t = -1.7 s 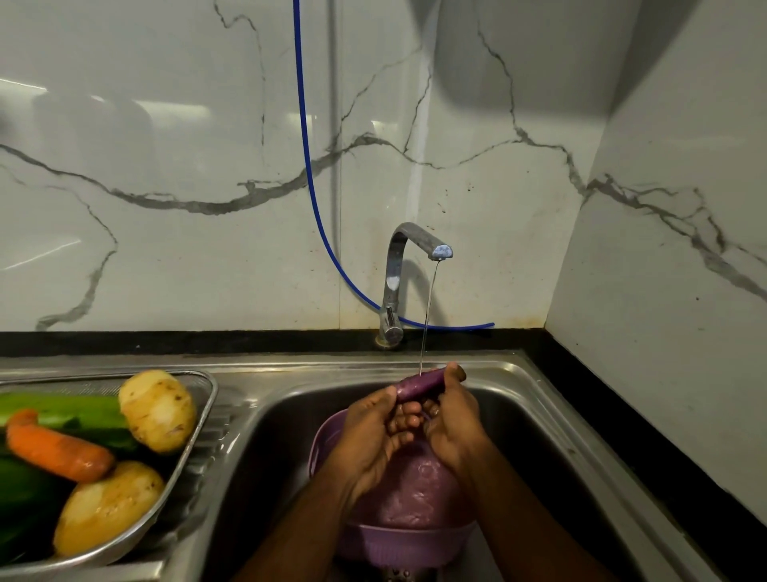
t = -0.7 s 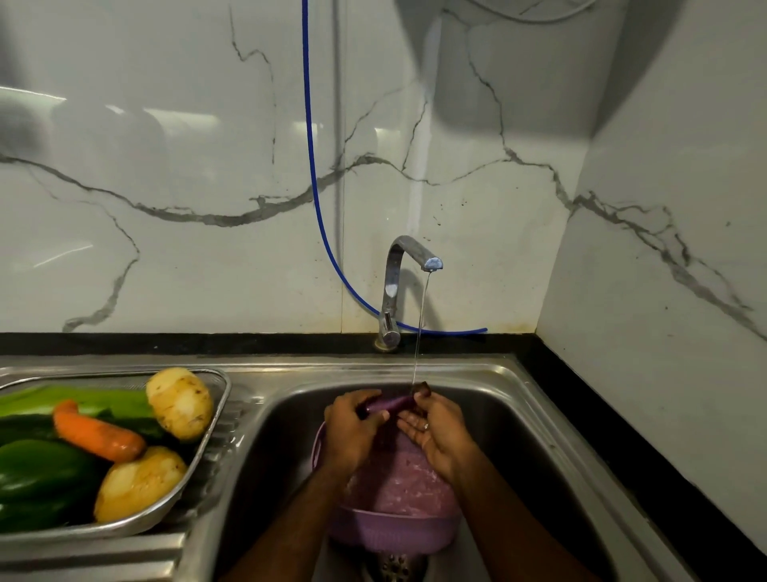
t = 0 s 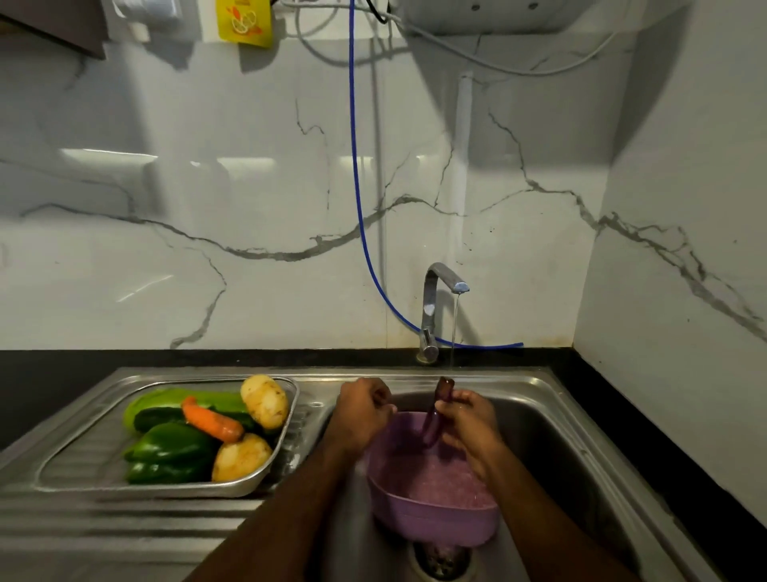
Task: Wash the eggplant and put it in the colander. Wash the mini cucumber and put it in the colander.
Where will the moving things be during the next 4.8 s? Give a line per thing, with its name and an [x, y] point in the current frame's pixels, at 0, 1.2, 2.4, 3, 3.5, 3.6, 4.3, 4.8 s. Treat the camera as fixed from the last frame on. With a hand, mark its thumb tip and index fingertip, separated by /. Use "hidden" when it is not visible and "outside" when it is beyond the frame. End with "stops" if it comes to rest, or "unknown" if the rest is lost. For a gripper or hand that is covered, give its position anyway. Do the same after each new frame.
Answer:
small purple eggplant: [439, 409] [201, 396] [224, 403] stops
pink perforated plastic basin: [431, 482] [431, 482] [431, 482] [431, 482] [436, 476] [443, 478] [473, 491] [463, 474]
left hand: [393, 408]/[392, 399] [159, 389]/[155, 395] [422, 341]/[421, 339] [416, 376]/[413, 374] [371, 457]/[374, 460] [368, 470]/[374, 459] [389, 478]/[392, 460] [382, 453]/[382, 462]
right hand: [436, 410]/[439, 398] [201, 389]/[211, 388] [455, 414]/[449, 420] [480, 419]/[477, 419] [506, 469]/[509, 469] [517, 487]/[519, 484] [540, 502]/[553, 495] [485, 477]/[474, 451]

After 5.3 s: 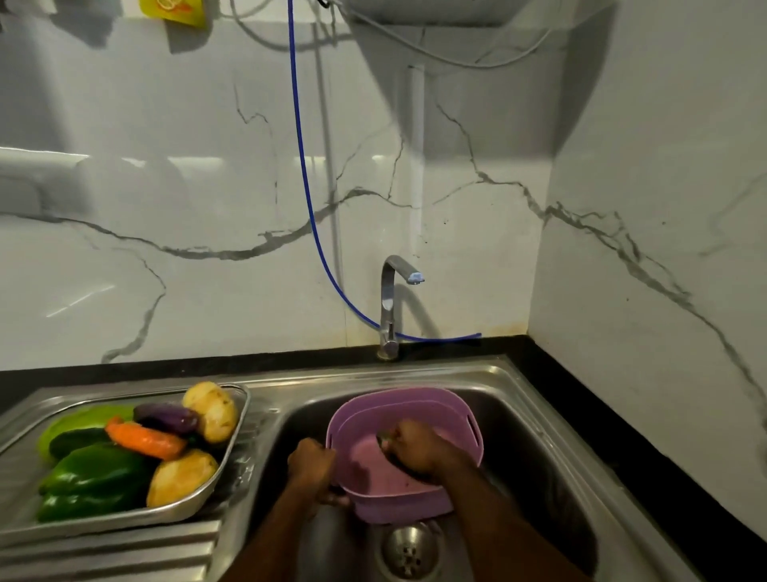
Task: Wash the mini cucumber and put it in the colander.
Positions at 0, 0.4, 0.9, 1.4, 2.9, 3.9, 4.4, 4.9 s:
green mini cucumber: [387, 446] [413, 395] [418, 371] [408, 381] [410, 375] [410, 373] [397, 371] [388, 370]
pink perforated plastic basin: [401, 456] [396, 473] stops
left hand: [339, 461]/[337, 466] [352, 423]/[327, 425] [401, 316]/[398, 316] [367, 353]/[365, 357] [397, 387]/[414, 403] [418, 399]/[430, 402] [403, 389]/[409, 411] [389, 384]/[410, 413]
right hand: [381, 439]/[391, 457] [406, 386]/[400, 397] [404, 395]/[416, 391] [398, 391]/[395, 399] [429, 376]/[422, 375] [425, 370]/[409, 381] [408, 375]/[398, 375] [413, 375]/[399, 377]

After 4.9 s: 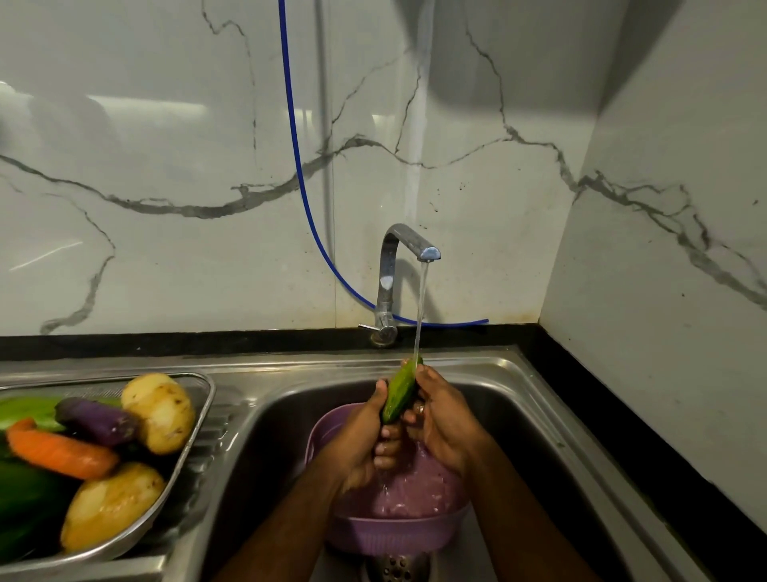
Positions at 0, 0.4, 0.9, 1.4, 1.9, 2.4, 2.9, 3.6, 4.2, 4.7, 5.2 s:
green mini cucumber: [400, 391] [422, 391] [414, 417] [418, 401] [430, 386] [413, 402] [407, 410] [406, 410] [407, 411] [409, 418] [406, 429]
left hand: [386, 380]/[411, 417] [393, 402]/[407, 398] [406, 387]/[414, 392] [399, 391]/[416, 402] [409, 417]/[411, 412] [411, 411]/[407, 411] [403, 433]/[400, 417] [392, 397]/[403, 422] [403, 413]/[406, 393] [392, 439]/[395, 430] [351, 359]/[348, 345]
right hand: [414, 370]/[397, 371] [435, 376]/[433, 385] [414, 392]/[394, 436] [433, 393]/[410, 398] [393, 402]/[434, 360] [423, 377]/[410, 374] [423, 378]/[407, 383] [425, 384]/[413, 387] [413, 397]/[405, 405] [411, 423]/[406, 401] [414, 451]/[404, 415]

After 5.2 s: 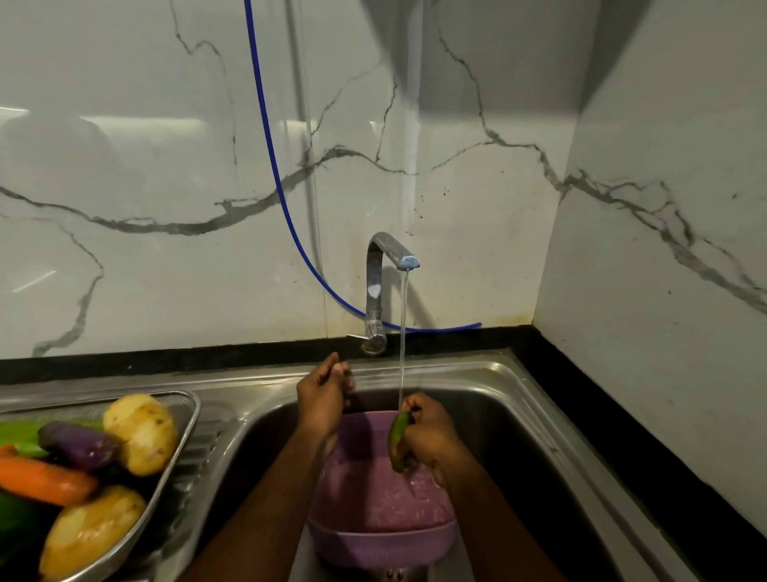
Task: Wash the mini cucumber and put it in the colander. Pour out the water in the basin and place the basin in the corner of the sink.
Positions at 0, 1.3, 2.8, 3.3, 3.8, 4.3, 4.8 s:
green mini cucumber: [399, 439] [365, 420] [19, 559] stops
left hand: [340, 370]/[337, 355] [284, 374]/[290, 378] outside [315, 380]/[325, 382] [377, 345]/[383, 321] [360, 422]/[348, 403] [309, 477]/[310, 492]
right hand: [406, 461]/[394, 425] [347, 397]/[357, 403] [65, 514]/[74, 501] [401, 452]/[402, 463] [411, 442]/[415, 447] [450, 450]/[454, 437] [445, 406]/[442, 439]

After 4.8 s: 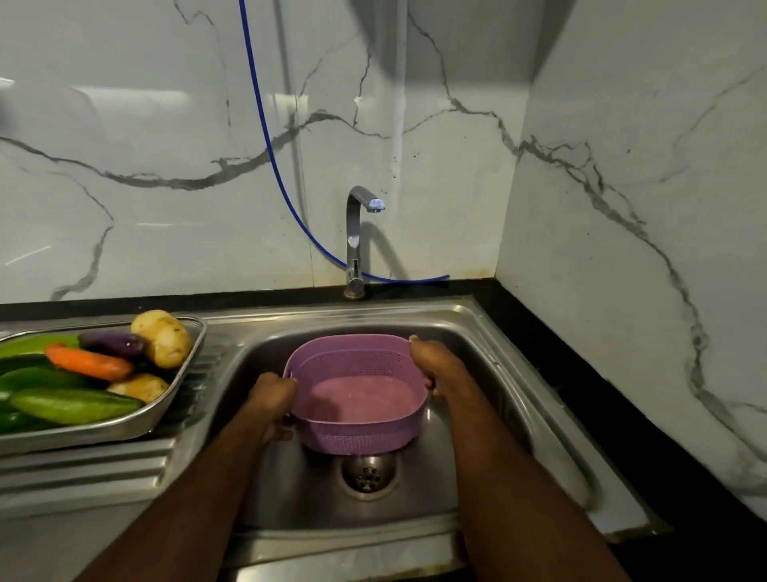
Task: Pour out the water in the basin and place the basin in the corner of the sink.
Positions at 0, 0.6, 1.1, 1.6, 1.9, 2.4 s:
pink perforated plastic basin: [358, 395] [371, 369] [395, 329] [450, 313] [539, 334] [559, 331]
left hand: [299, 387]/[299, 400] [283, 320]/[313, 343] [334, 303]/[330, 320] [392, 289]/[378, 301] [465, 299]/[453, 313] [485, 286]/[474, 302]
right hand: [412, 335]/[411, 365] [453, 331]/[439, 362] [450, 360]/[468, 352] [481, 383]/[518, 327] [558, 411]/[590, 383] [617, 342]/[622, 363]

